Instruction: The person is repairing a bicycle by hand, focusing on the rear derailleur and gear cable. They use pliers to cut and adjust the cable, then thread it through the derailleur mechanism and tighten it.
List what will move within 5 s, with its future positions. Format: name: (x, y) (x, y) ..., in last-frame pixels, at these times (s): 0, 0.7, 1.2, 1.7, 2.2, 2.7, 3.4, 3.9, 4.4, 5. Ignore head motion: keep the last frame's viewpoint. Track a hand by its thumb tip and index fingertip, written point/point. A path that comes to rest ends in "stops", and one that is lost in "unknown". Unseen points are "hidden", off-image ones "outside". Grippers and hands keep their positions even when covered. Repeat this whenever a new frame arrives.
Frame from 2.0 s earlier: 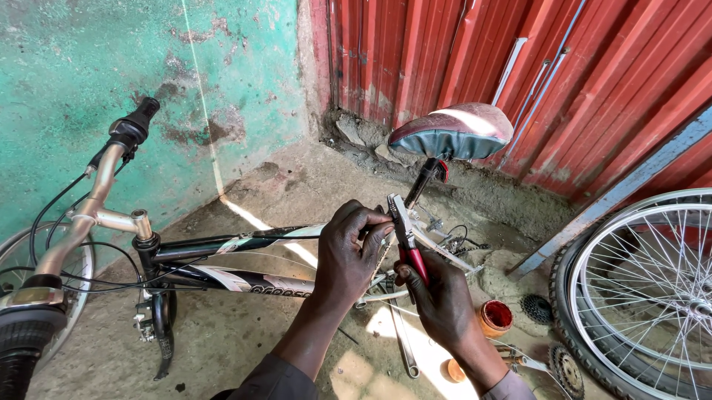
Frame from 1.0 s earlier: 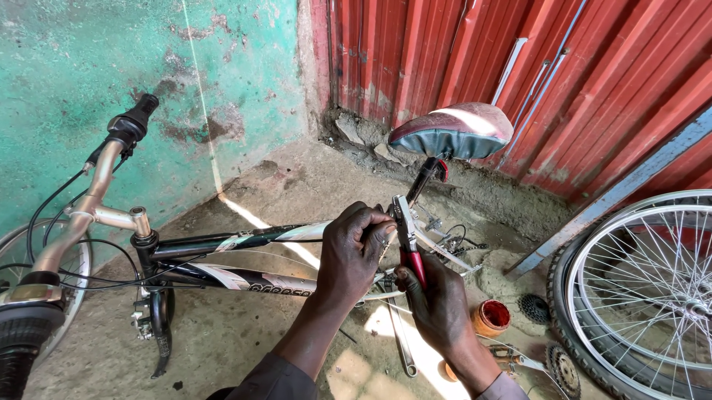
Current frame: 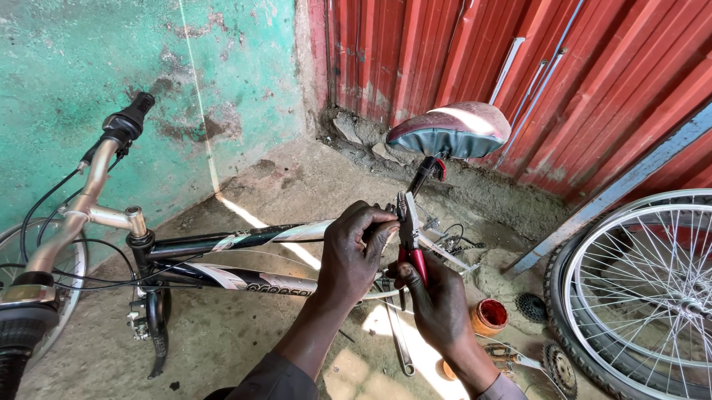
black cable housing: (317, 240) (313, 237) (317, 244) (319, 257) (320, 221) (319, 222) (322, 222) (324, 225) (319, 270) hidden
right hand: (400, 269)/(395, 273) (395, 271)/(395, 273) (400, 268)/(400, 269) (403, 267)/(400, 270) (396, 274)/(390, 269) (397, 273)/(393, 274) (395, 272)/(397, 275) (399, 270)/(400, 275) (408, 264)/(411, 251) (417, 257)/(435, 220)

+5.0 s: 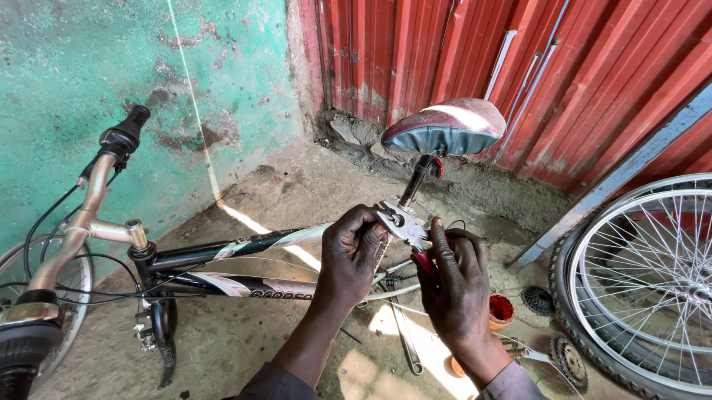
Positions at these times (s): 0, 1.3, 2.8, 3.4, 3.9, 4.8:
black cable housing: hidden hidden (307, 264) (308, 258) (305, 266) (307, 228)
right hand: (415, 256)/(431, 218) (405, 266)/(423, 224) (405, 270)/(418, 264) (412, 266)/(422, 254) (417, 266)/(419, 247) (398, 287)/(384, 277)

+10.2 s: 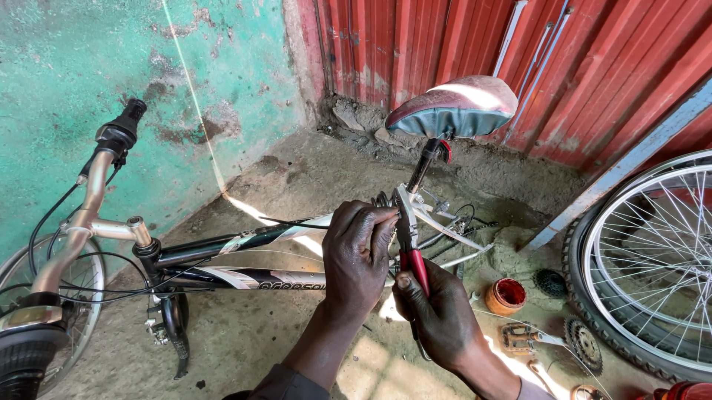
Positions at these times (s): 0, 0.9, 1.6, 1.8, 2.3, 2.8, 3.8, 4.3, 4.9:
left hand: (395, 224)/(394, 215) (396, 225)/(395, 220) (399, 224)/(397, 219) (397, 223)/(394, 219) (397, 223)/(395, 220) (396, 221)/(393, 217) (381, 222)/(388, 223) (384, 225)/(387, 233) (386, 226)/(390, 233)
right hand: (397, 277)/(396, 296) (396, 279)/(392, 290) (397, 281)/(389, 284) (399, 279)/(387, 284) (401, 277)/(399, 298) (400, 279)/(390, 284) (420, 262)/(426, 245) (422, 263)/(428, 255) (425, 265)/(434, 258)

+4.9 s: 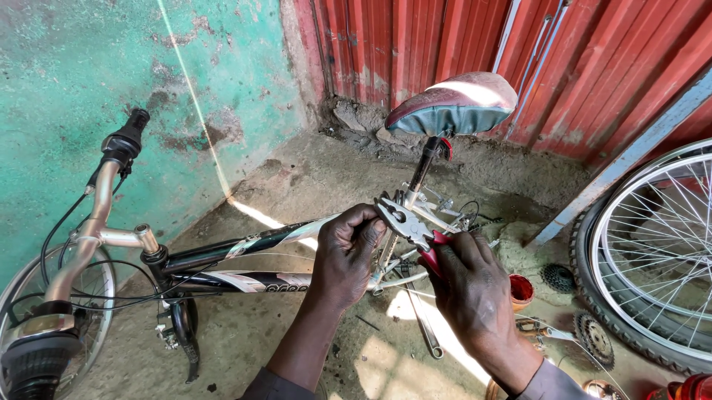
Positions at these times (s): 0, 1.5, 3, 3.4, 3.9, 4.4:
red-handled pliers: (422, 239) (422, 236) (424, 235) (427, 234) (426, 343) (381, 393)
black cable housing: hidden hidden hidden hidden (349, 265) (334, 338)
thin steel gear cable: (419, 293) (419, 293) (419, 293) (419, 293) (419, 293) (385, 307)
left hand: (385, 224)/(389, 231) (386, 228)/(391, 228) (385, 224)/(393, 218) (386, 228)/(398, 234) (325, 229)/(327, 255) (344, 241)/(360, 257)
right hand: (425, 262)/(434, 255) (421, 260)/(432, 244) (413, 270)/(407, 269) (412, 268)/(414, 268) (432, 350)/(451, 350) (416, 312)/(426, 301)

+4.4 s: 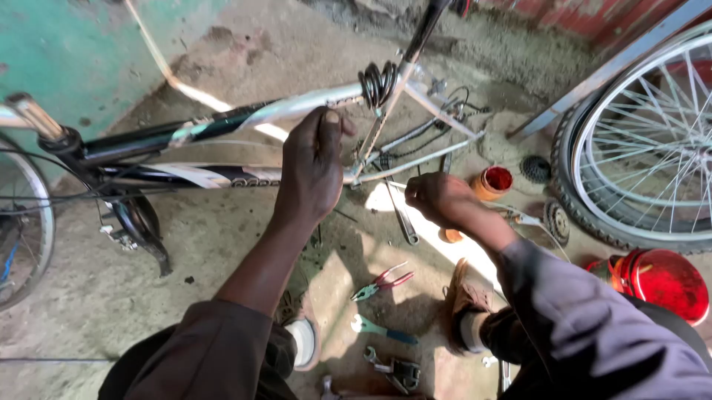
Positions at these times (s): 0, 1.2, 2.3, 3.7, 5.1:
black cable housing: (323, 230) (296, 175) (345, 217) (387, 149) (399, 137)
thin steel gear cable: (407, 188) (505, 129) (547, 129) outside outside
left hand: (328, 108)/(350, 131) (371, 119)/(376, 115) (337, 199)/(333, 194) (396, 61)/(394, 33) (371, 51)/(371, 29)
right hand: (406, 199)/(416, 187) (492, 144)/(492, 136) outside (479, 84)/(457, 118) (429, 92)/(414, 124)

